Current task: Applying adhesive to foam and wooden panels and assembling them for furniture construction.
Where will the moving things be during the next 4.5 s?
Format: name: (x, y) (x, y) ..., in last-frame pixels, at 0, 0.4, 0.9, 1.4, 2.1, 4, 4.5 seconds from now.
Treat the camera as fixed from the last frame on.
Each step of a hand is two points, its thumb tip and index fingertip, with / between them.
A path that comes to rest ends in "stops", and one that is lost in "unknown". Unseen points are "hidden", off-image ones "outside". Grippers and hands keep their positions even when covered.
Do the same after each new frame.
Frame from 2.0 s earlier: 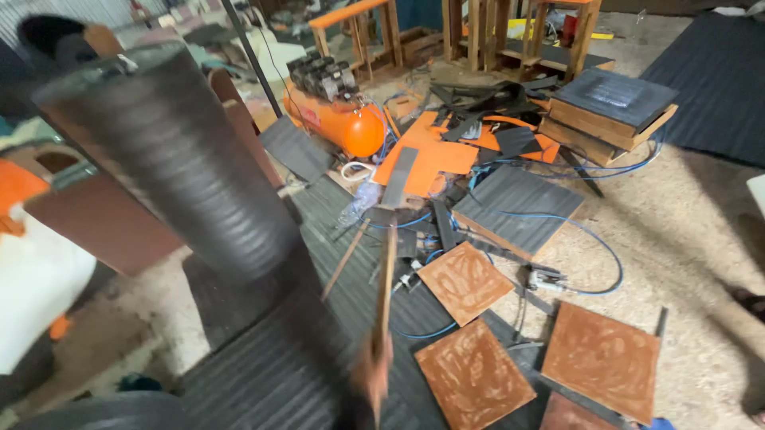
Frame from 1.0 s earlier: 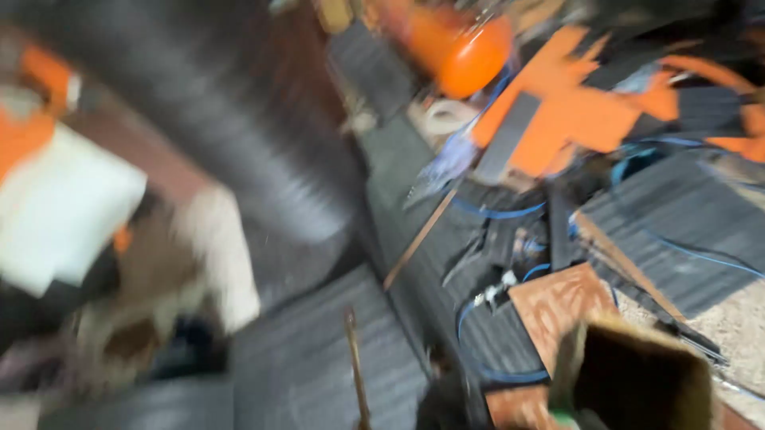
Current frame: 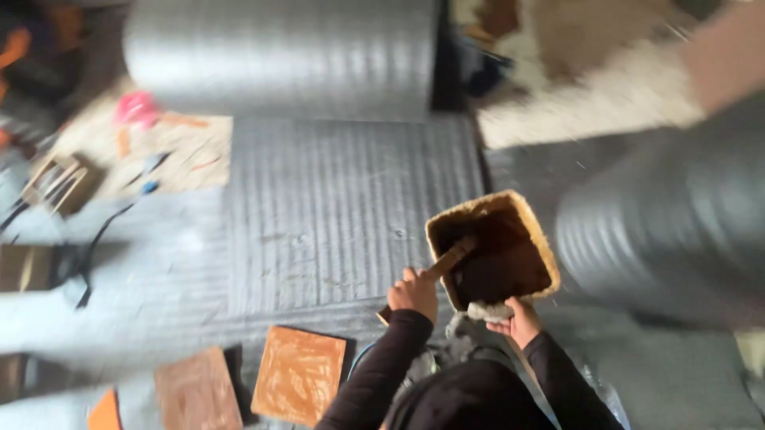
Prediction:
wooden glue applicator stick: (433, 274) (363, 324) (377, 381) (387, 386) (411, 398) (405, 384) (400, 380)
square open glue tin: (491, 254) (394, 301) (387, 345) (387, 368) (378, 372) stops
left hand: (424, 286)/(422, 281) (370, 354)/(362, 347) (399, 402)/(386, 404) (414, 400)/(409, 398) (441, 390)/(432, 393) (427, 382)/(420, 383) (425, 375)/(418, 377)
right hand: (510, 300)/(499, 301) (424, 318)/(421, 327) (406, 337)/(410, 342) (411, 350)/(415, 354) (423, 310)/(421, 308) unknown

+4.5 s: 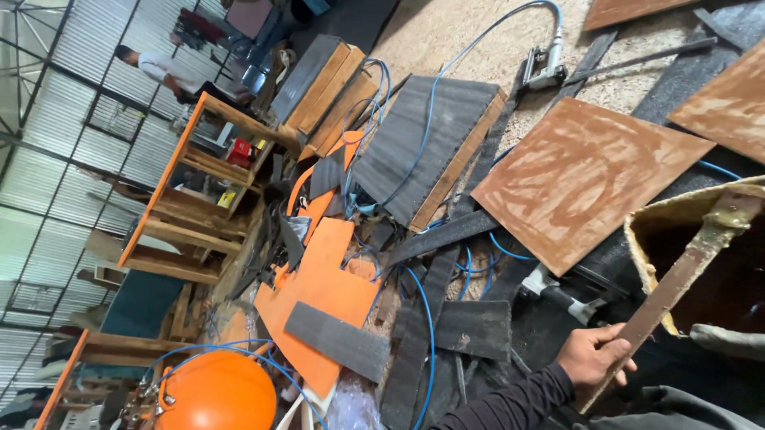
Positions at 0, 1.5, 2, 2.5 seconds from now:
wooden glue applicator stick: (669, 293) (667, 283) outside outside
left hand: (631, 349)/(638, 329) (627, 327)/(638, 317) outside outside

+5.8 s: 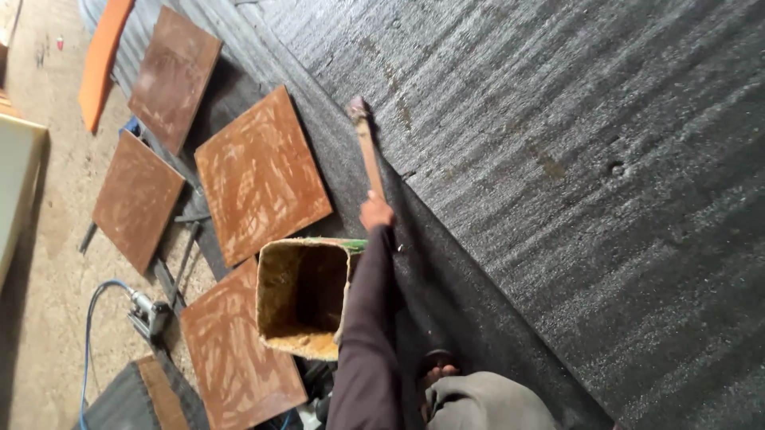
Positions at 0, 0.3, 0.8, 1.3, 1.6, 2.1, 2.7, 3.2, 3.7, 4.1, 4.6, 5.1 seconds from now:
wooden glue applicator stick: (369, 161) (381, 182) (421, 258) (479, 335) (456, 260) (475, 214) (438, 292) (493, 233) (398, 204) (419, 213) (403, 239) (420, 243)
black ribbed foam sheet: (574, 155) (574, 155) (574, 155) (574, 155) (616, 176) (622, 170) (643, 189) (651, 186) (603, 196) (611, 184) (600, 191) (589, 197)
left hand: (374, 198)/(382, 213) (387, 232)/(382, 230) (422, 310)/(415, 300) (440, 365)/(442, 363) (444, 319)/(443, 304) (458, 264)/(455, 251) (394, 336)/(415, 296) (465, 291)/(471, 267) (406, 252)/(395, 230) (418, 268)/(412, 242) (401, 295)/(392, 274) (419, 306)/(410, 281)

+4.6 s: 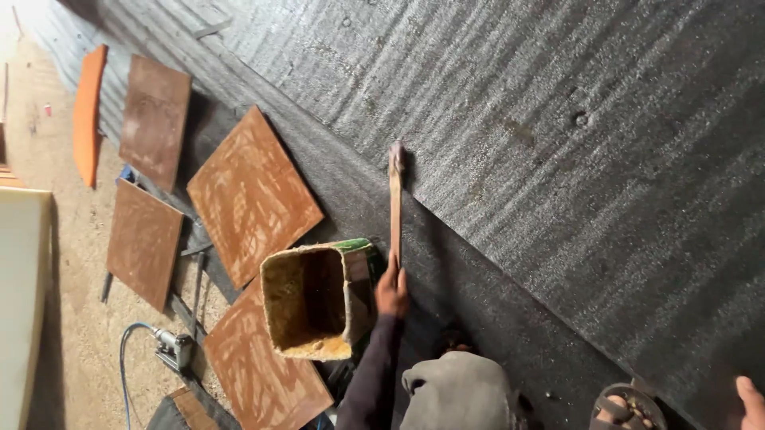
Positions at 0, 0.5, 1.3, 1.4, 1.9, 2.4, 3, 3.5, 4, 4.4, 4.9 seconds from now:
wooden glue applicator stick: (396, 215) (414, 215) (507, 315) (503, 315) (430, 290) (449, 249) (430, 150) (522, 198) (517, 79) (490, 206) (494, 176)
black ribbed foam sheet: (567, 125) (564, 133) (574, 132) (577, 130) (581, 134) (577, 133) (573, 116) (574, 114) (587, 94) (575, 108) (576, 111)
left hand: (404, 270)/(392, 251) (423, 277)/(410, 255) (434, 320)/(435, 338) (432, 335)/(433, 353) (413, 347)/(411, 364) (431, 295)/(433, 314) (423, 200)/(423, 220) (487, 270)/(486, 220) (490, 170)/(483, 160) (461, 258)/(461, 235) (468, 236)/(460, 217)

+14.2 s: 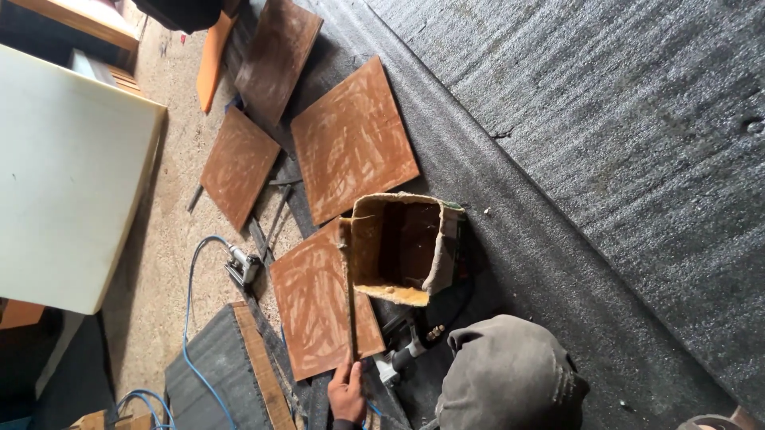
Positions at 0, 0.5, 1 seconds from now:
wooden glue applicator stick: (350, 299) (383, 305) (458, 262)
black ribbed foam sheet: (639, 131) (639, 131) outside
left hand: (358, 364)/(354, 350) (385, 368)/(390, 351) (438, 322)/(434, 298)

